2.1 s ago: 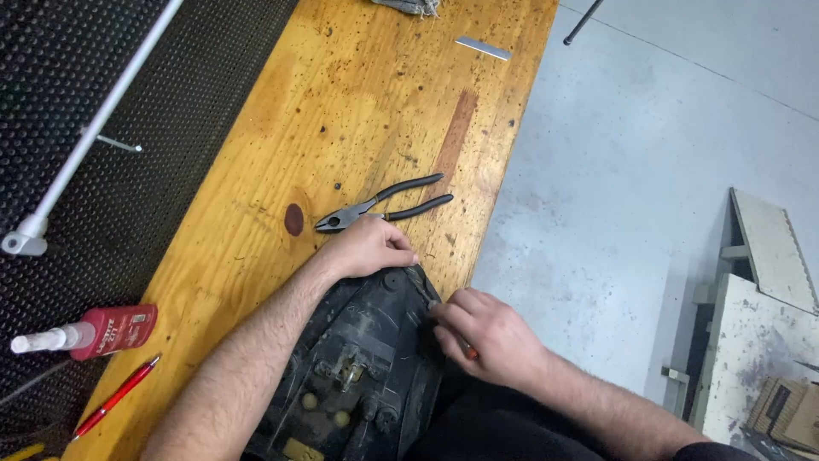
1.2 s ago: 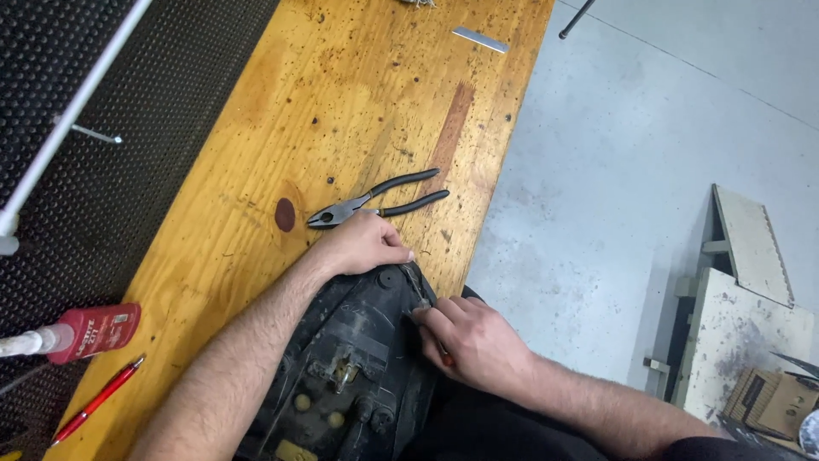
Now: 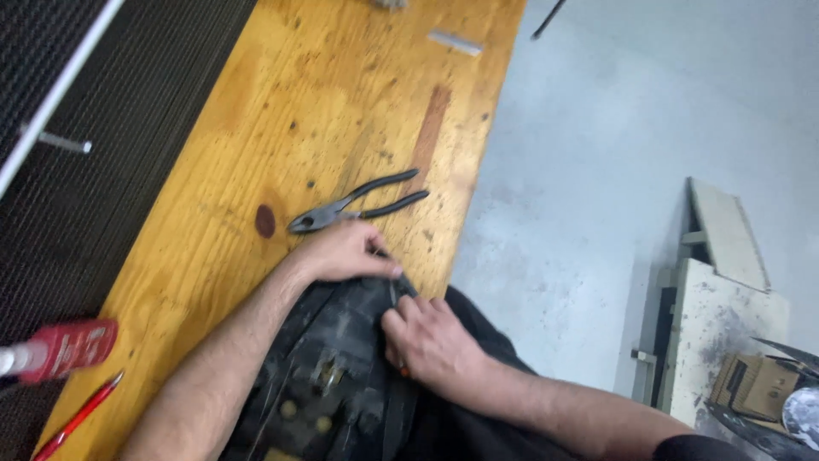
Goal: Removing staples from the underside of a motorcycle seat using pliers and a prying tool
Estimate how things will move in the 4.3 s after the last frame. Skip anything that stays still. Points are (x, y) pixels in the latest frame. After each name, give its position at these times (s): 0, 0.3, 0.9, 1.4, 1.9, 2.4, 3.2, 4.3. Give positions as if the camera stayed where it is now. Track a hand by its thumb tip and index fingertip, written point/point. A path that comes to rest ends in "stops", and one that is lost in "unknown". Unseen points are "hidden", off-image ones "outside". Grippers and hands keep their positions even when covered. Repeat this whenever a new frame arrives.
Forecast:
small screwdriver with orange cap: (397, 328) (401, 329) (401, 308) (394, 303) (395, 303) (401, 306) (420, 312) (393, 284)
black motorcycle seat: (330, 378) (335, 356) (335, 351) (327, 372) (328, 376) (329, 376) (334, 375) (321, 373)
left hand: (400, 275)/(379, 263) (398, 276)/(386, 263) (400, 274)/(385, 264) (396, 273)/(381, 262) (395, 258)/(381, 264) (395, 262)/(386, 263) (398, 262)/(380, 266) (379, 248)/(369, 254)
right hand: (386, 340)/(398, 332) (382, 362)/(396, 328) (385, 378)/(374, 374) (384, 403)/(392, 377) (388, 384)/(402, 368) (404, 389)/(415, 368) (429, 321)/(414, 308) (408, 313)/(389, 277)

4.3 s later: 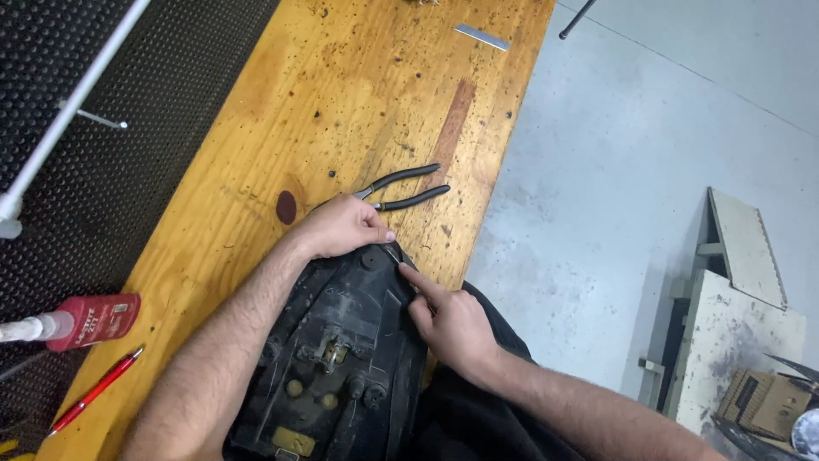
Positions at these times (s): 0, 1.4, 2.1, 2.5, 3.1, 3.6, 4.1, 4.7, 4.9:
small screwdriver with orange cap: (408, 274) (418, 258) (407, 268) (411, 257) (420, 251) (403, 274) (406, 287) (403, 285) (399, 284)
left hand: (396, 237)/(385, 243) (395, 236)/(383, 244) (394, 235)/(383, 243) (390, 215)/(386, 235) (400, 235)/(377, 245) (396, 240)/(381, 240) (393, 246)/(382, 245) stops
right hand: (422, 303)/(405, 267) (439, 288)/(419, 252) (426, 300)/(409, 266) (427, 271)/(412, 261) (430, 261)/(418, 241) (401, 316)/(400, 316) (387, 333)/(413, 337) (374, 354)/(406, 338) (373, 355)/(407, 339)

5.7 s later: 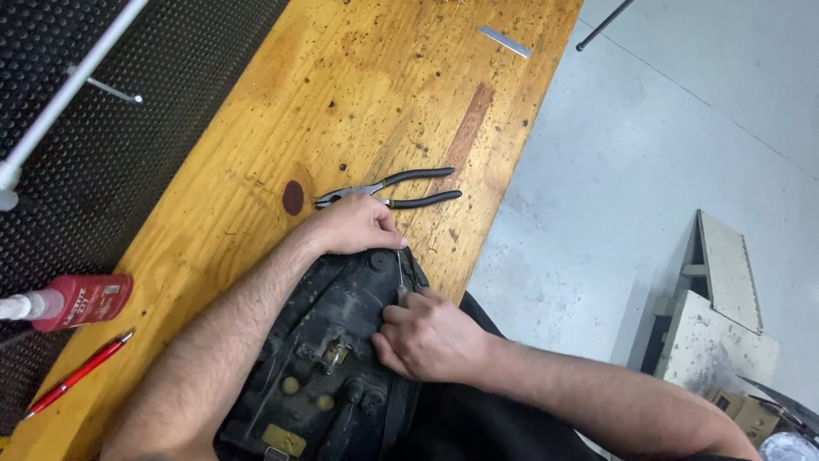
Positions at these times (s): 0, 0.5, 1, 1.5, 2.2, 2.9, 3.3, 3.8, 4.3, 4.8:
small screwdriver with orange cap: (402, 292) (441, 292) (428, 294) (437, 306) (460, 302) (440, 294) (459, 292) (490, 253) (399, 222) (399, 248)
right hand: (371, 340)/(404, 345) (438, 309)/(443, 276) (441, 318)/(417, 278) (428, 318)/(419, 282) (454, 312)/(424, 282) (428, 315)/(416, 280) (453, 300)/(429, 278) (482, 263)/(485, 238) (419, 218)/(419, 209) (420, 212)/(427, 188)

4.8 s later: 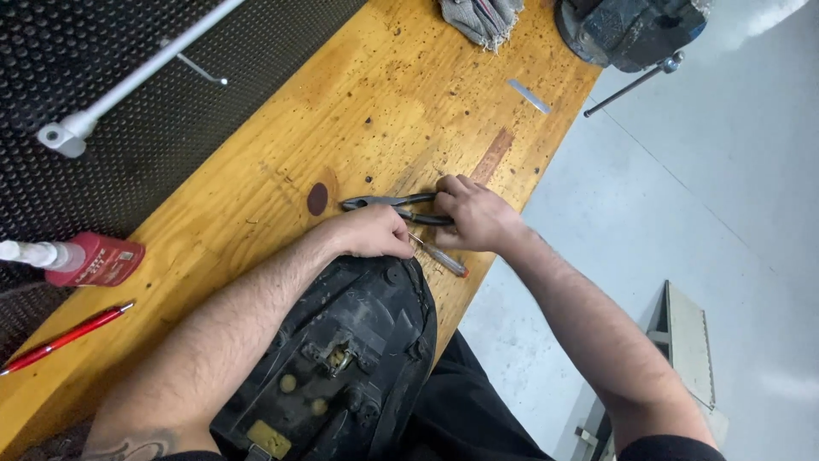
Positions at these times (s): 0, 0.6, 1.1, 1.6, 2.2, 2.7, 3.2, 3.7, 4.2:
black-handled pliers: (399, 206) (468, 240) (458, 230) (459, 232) (463, 242) (470, 266) (478, 267) (470, 275) (468, 281)
right hand: (435, 235)/(445, 214) (527, 231)/(502, 227) (523, 206)/(483, 213) (516, 213)/(485, 214) (512, 235)/(491, 230) (517, 290)/(502, 268) (505, 299)/(495, 279) (508, 296)/(498, 281) (495, 305)/(507, 293)

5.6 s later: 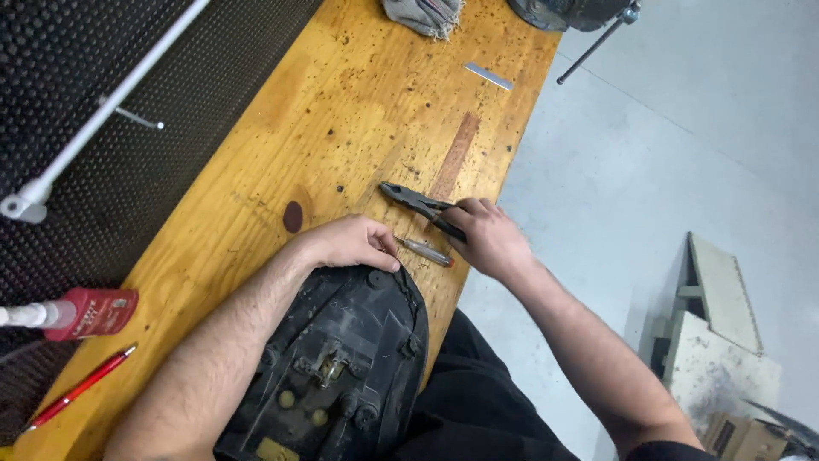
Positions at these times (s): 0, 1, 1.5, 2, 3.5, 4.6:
black motorcycle seat: (328, 370) (326, 376) (325, 377) (331, 379) (320, 392) (319, 391)
left hand: (396, 270)/(395, 256) (366, 259)/(360, 256) (361, 247)/(354, 248) (359, 252)/(360, 254) (334, 259)/(331, 256) (347, 263)/(342, 264)
right hand: (451, 238)/(446, 219) (390, 267)/(391, 256) (387, 256)/(390, 255) (392, 255)/(392, 246) (354, 249)/(348, 245) (441, 242)/(450, 229)

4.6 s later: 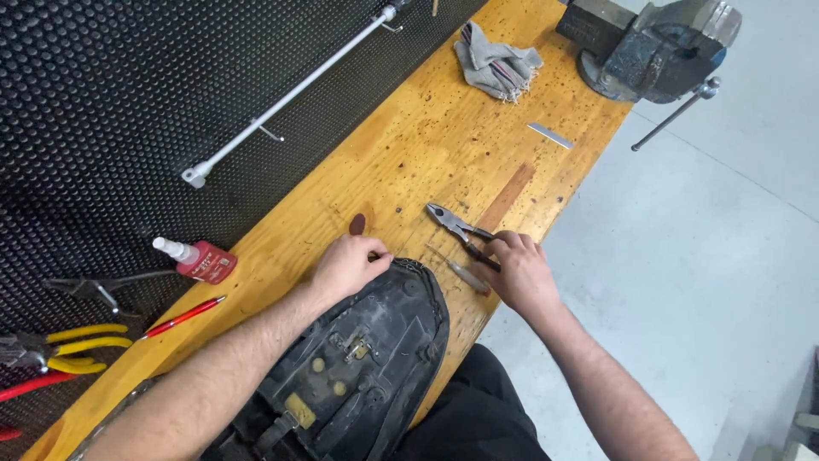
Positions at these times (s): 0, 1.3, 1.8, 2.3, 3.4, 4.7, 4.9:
black-handled pliers: (463, 232) (438, 251) (437, 257) (436, 272) (467, 225) (477, 232) (477, 232)
left hand: (389, 265)/(386, 267) (386, 267)/(387, 252) (382, 267)/(387, 254) (383, 268)/(388, 256) (405, 269)/(406, 255) (395, 262)/(397, 262) (395, 260)/(394, 261)
right hand: (476, 269)/(487, 259) (468, 269)/(466, 254) (458, 273)/(457, 260) (450, 295)/(460, 291) (476, 247)/(486, 243) (437, 284)/(440, 286) (440, 284)/(441, 288)

